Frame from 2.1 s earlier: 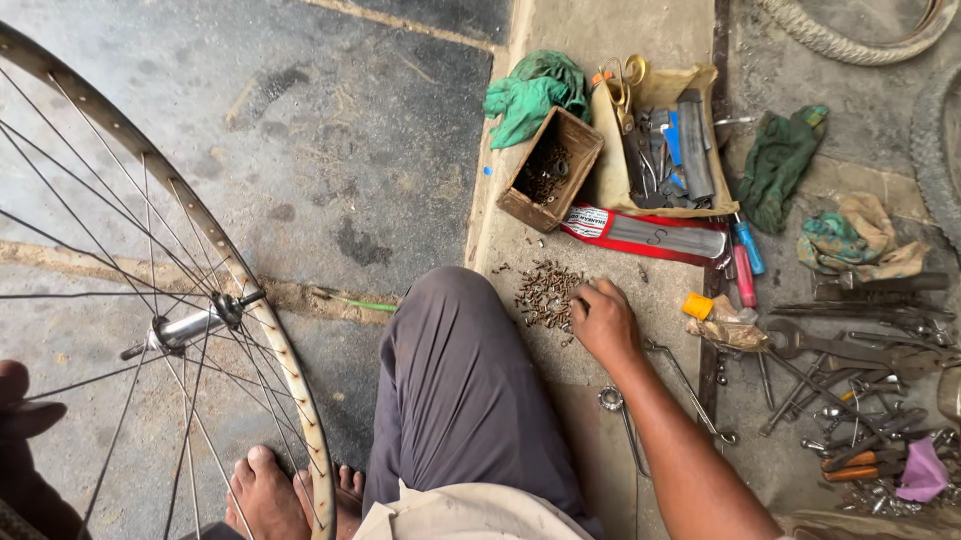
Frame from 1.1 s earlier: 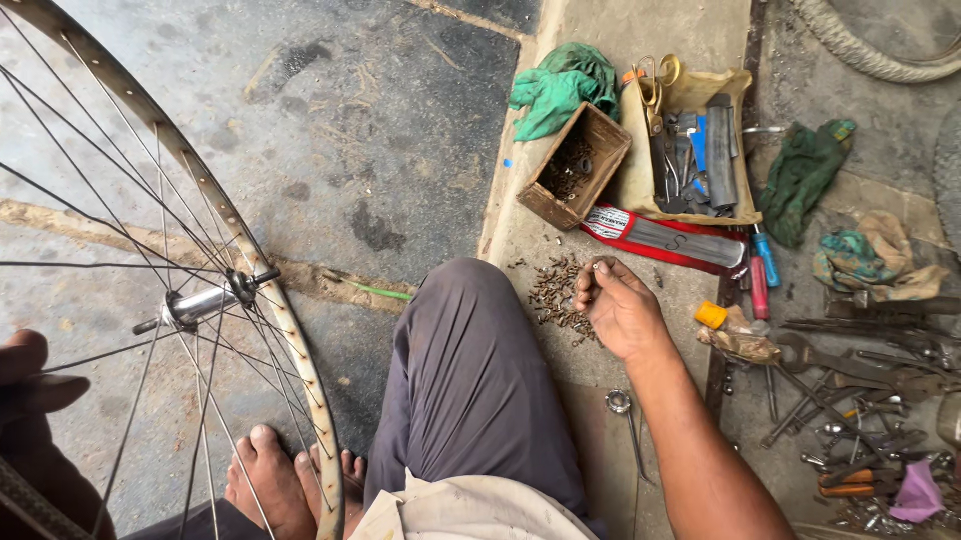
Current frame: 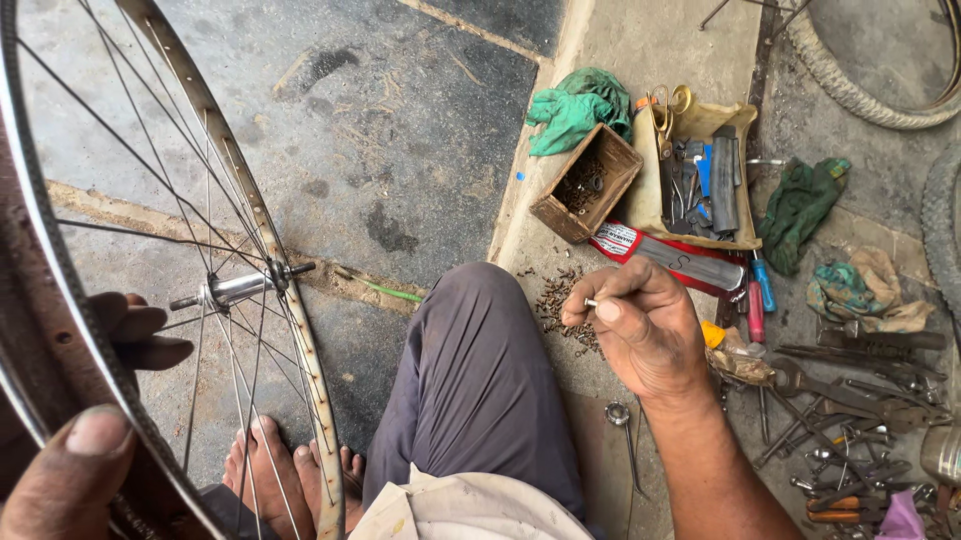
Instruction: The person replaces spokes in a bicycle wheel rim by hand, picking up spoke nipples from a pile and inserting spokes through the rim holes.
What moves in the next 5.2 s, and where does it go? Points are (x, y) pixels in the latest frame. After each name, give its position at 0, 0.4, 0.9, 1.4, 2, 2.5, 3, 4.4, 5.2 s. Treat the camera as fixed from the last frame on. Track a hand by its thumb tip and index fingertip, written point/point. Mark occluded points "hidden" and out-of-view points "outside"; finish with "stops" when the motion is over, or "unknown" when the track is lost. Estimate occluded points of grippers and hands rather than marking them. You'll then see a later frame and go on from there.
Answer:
bicycle wheel with rusty rim: (233, 288) (187, 299) (128, 317) outside outside outside outside hidden outside
small metal spoke nipple: (590, 303) (576, 310) (555, 297) (141, 334) outside outside hidden hidden hidden
left hand: (143, 393)/(103, 310) (96, 397)/(52, 320) (42, 420)/outside outside outside outside unknown
right hand: (611, 308)/(610, 298) (587, 322)/(596, 260) (569, 308)/(558, 277) (157, 353)/(152, 314) outside outside outside outside (309, 284)/(338, 257)

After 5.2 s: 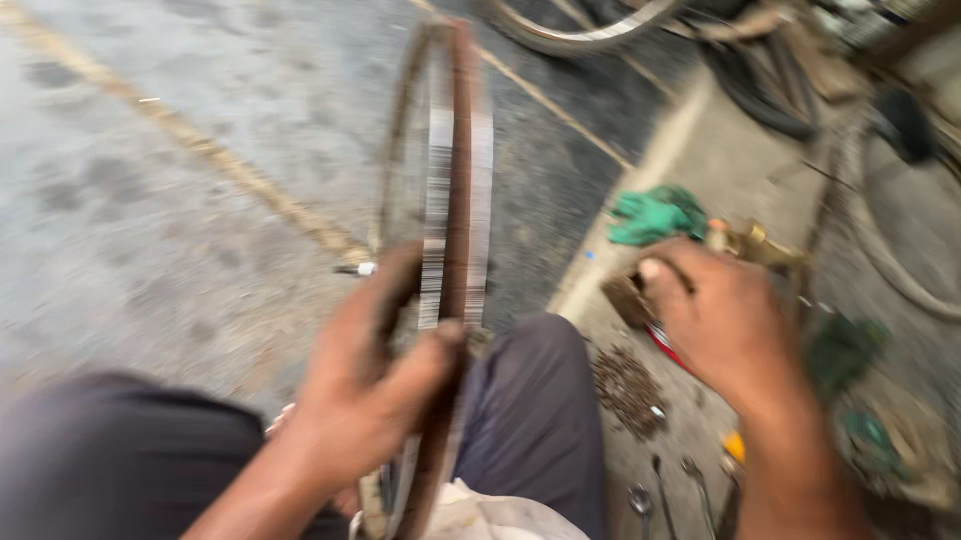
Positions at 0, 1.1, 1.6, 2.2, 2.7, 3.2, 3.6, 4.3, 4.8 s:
bicycle wheel with rusty rim: (420, 278) (380, 275) (382, 274) (528, 266) (500, 259) (466, 276) (400, 286) (319, 319) (338, 324)
small metal spoke nipple: hidden hidden hidden (742, 337) (766, 324) (660, 301) (503, 264) (426, 272) hidden
left hand: (457, 330)/(415, 243) (396, 439)/(377, 413) (398, 431)/(382, 413) (513, 317)/(459, 248) (503, 325)/(472, 263) (502, 319)/(465, 248) (474, 342)/(461, 258) (430, 379)/(430, 283) (446, 383)/(444, 292)
right hand: (656, 273)/(659, 266) (663, 376)/(667, 366) (664, 368)/(662, 363) (744, 344)/(755, 334) (766, 336)/(779, 314) (665, 310)/(676, 281) (518, 275)/(531, 245) (445, 293)/(449, 263) (452, 297)/(457, 268)

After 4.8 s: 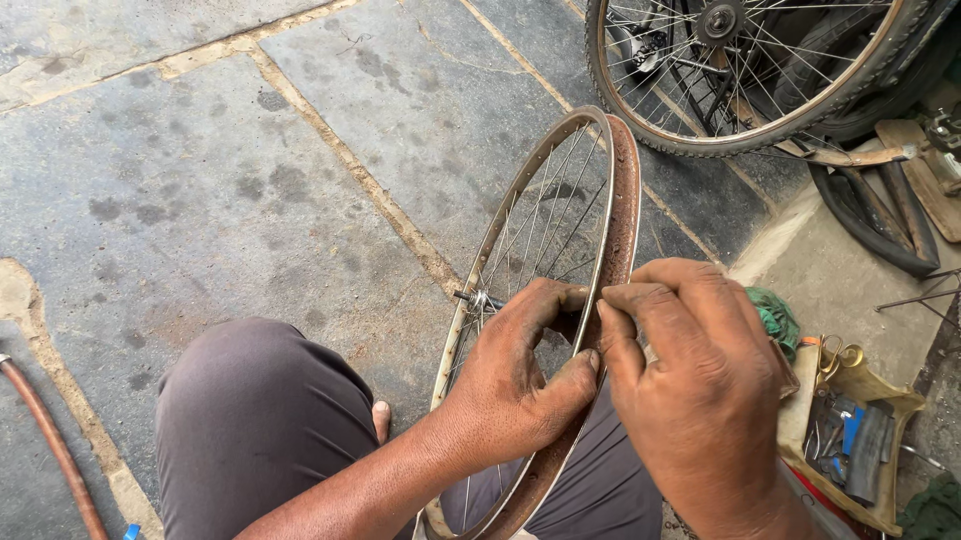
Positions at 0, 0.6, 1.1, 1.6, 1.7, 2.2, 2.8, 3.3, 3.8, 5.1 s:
bicycle wheel with rusty rim: (518, 312) (536, 322) (544, 342) (558, 374) (566, 372) (581, 377) (635, 372) (638, 373) (628, 358) (529, 301)
round metal spoke key: outside outside outside outside outside outside outside outside (613, 365) (433, 311)
left hand: (588, 365)/(589, 310) (595, 375)/(598, 315) (590, 362)/(594, 328) (586, 341)/(588, 320) (586, 341)/(593, 317) (556, 331)/(570, 307) (598, 357)/(610, 346) (621, 380)/(625, 351) (605, 337)/(612, 318) (447, 294)/(445, 280)
right hand: (605, 310)/(620, 290) (605, 327)/(620, 310) (612, 336)/(626, 315) (617, 370)/(624, 337) (616, 370)/(623, 338) (626, 351)/(617, 325) (743, 534)/(757, 501) outside (658, 410)/(670, 389) (469, 307)/(451, 294)

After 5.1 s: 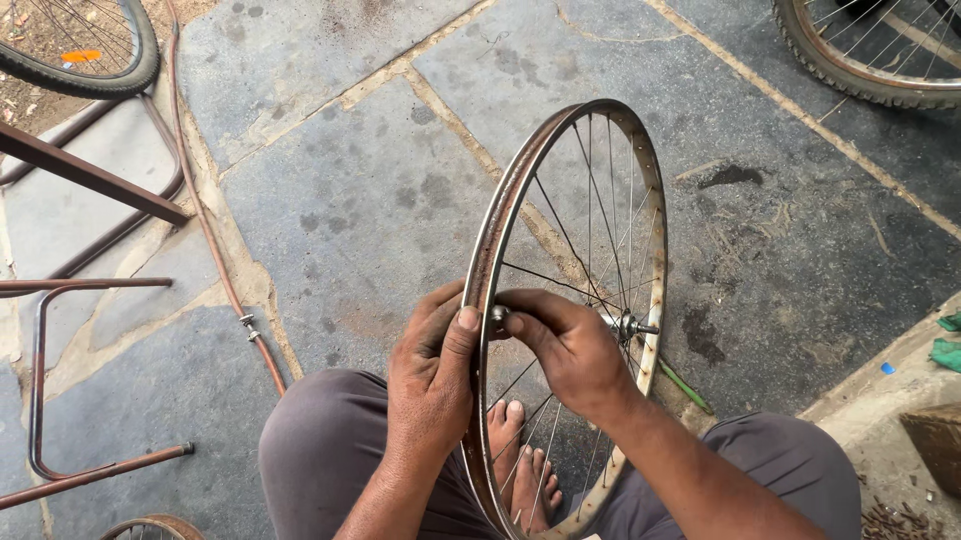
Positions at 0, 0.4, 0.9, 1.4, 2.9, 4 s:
bicycle wheel with rusty rim: (578, 322) (559, 331) (541, 338) (523, 354) (535, 368) (529, 378)
round metal spoke key: (500, 316) (495, 332) (486, 348) (492, 371) (506, 395) (526, 393)
left hand: (470, 312)/(482, 292) (467, 325)/(471, 278) (460, 333)/(463, 287) (454, 353)/(463, 300) (454, 365)/(468, 311) (473, 401)/(491, 324)
right hand: (508, 324)/(494, 306) (501, 334)/(495, 317) (478, 367)/(502, 335) (490, 391)/(491, 347) (504, 396)/(508, 363) (501, 371)/(520, 343)

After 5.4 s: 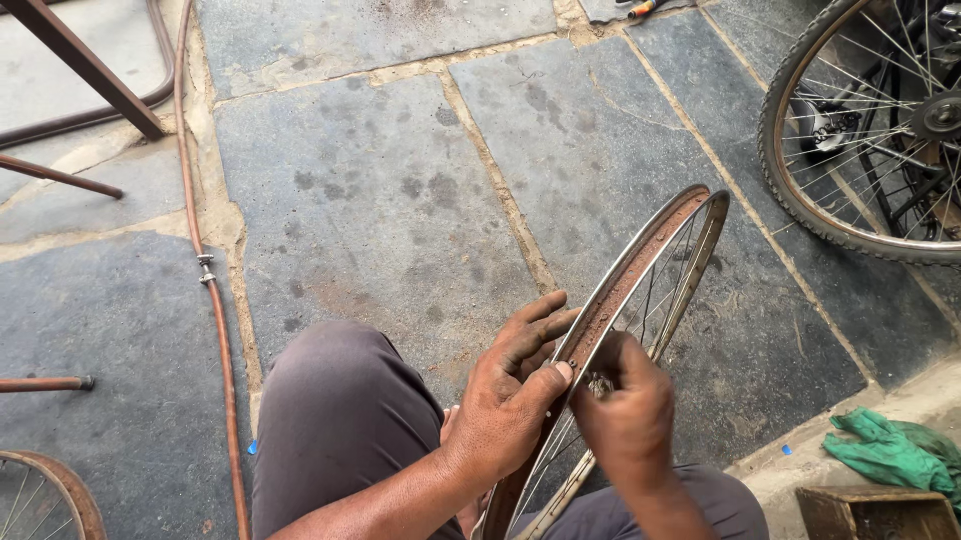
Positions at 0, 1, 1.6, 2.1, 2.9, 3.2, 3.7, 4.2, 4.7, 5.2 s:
right hand: (566, 363)/(571, 343) (569, 361)/(582, 347) (555, 363)/(559, 351) (556, 365)/(573, 350) (569, 391)/(569, 355) (558, 385)/(574, 365) (545, 378)/(550, 352) (561, 379)/(582, 362) (548, 364)/(550, 347) (571, 367)/(587, 357)

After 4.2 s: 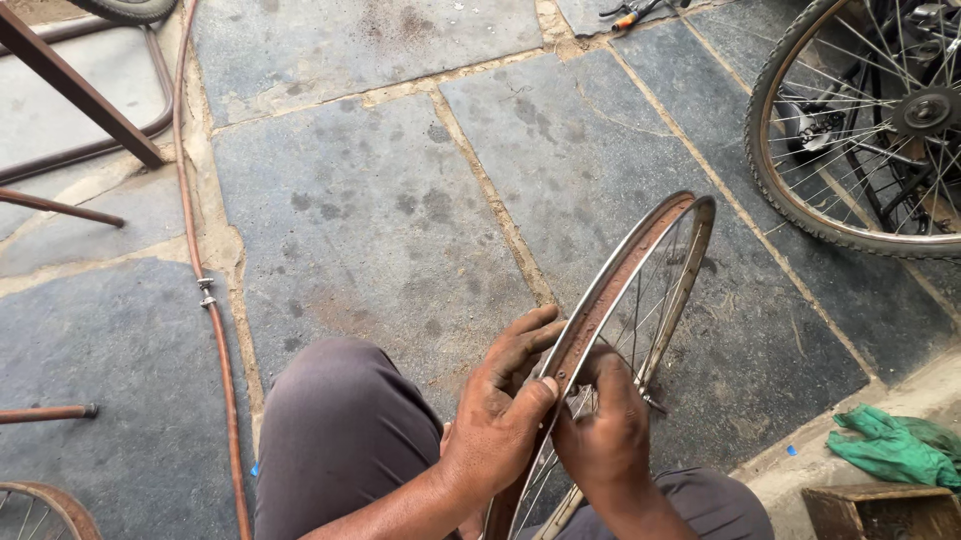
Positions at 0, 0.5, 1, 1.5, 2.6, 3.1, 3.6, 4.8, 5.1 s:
right hand: (555, 387)/(575, 368) (543, 372)/(544, 355) (565, 374)/(580, 363) (551, 375)/(563, 359) (569, 395)/(568, 369) (561, 382)/(590, 376) (554, 392)/(559, 362) (582, 400)/(578, 383) (559, 385)/(569, 385)

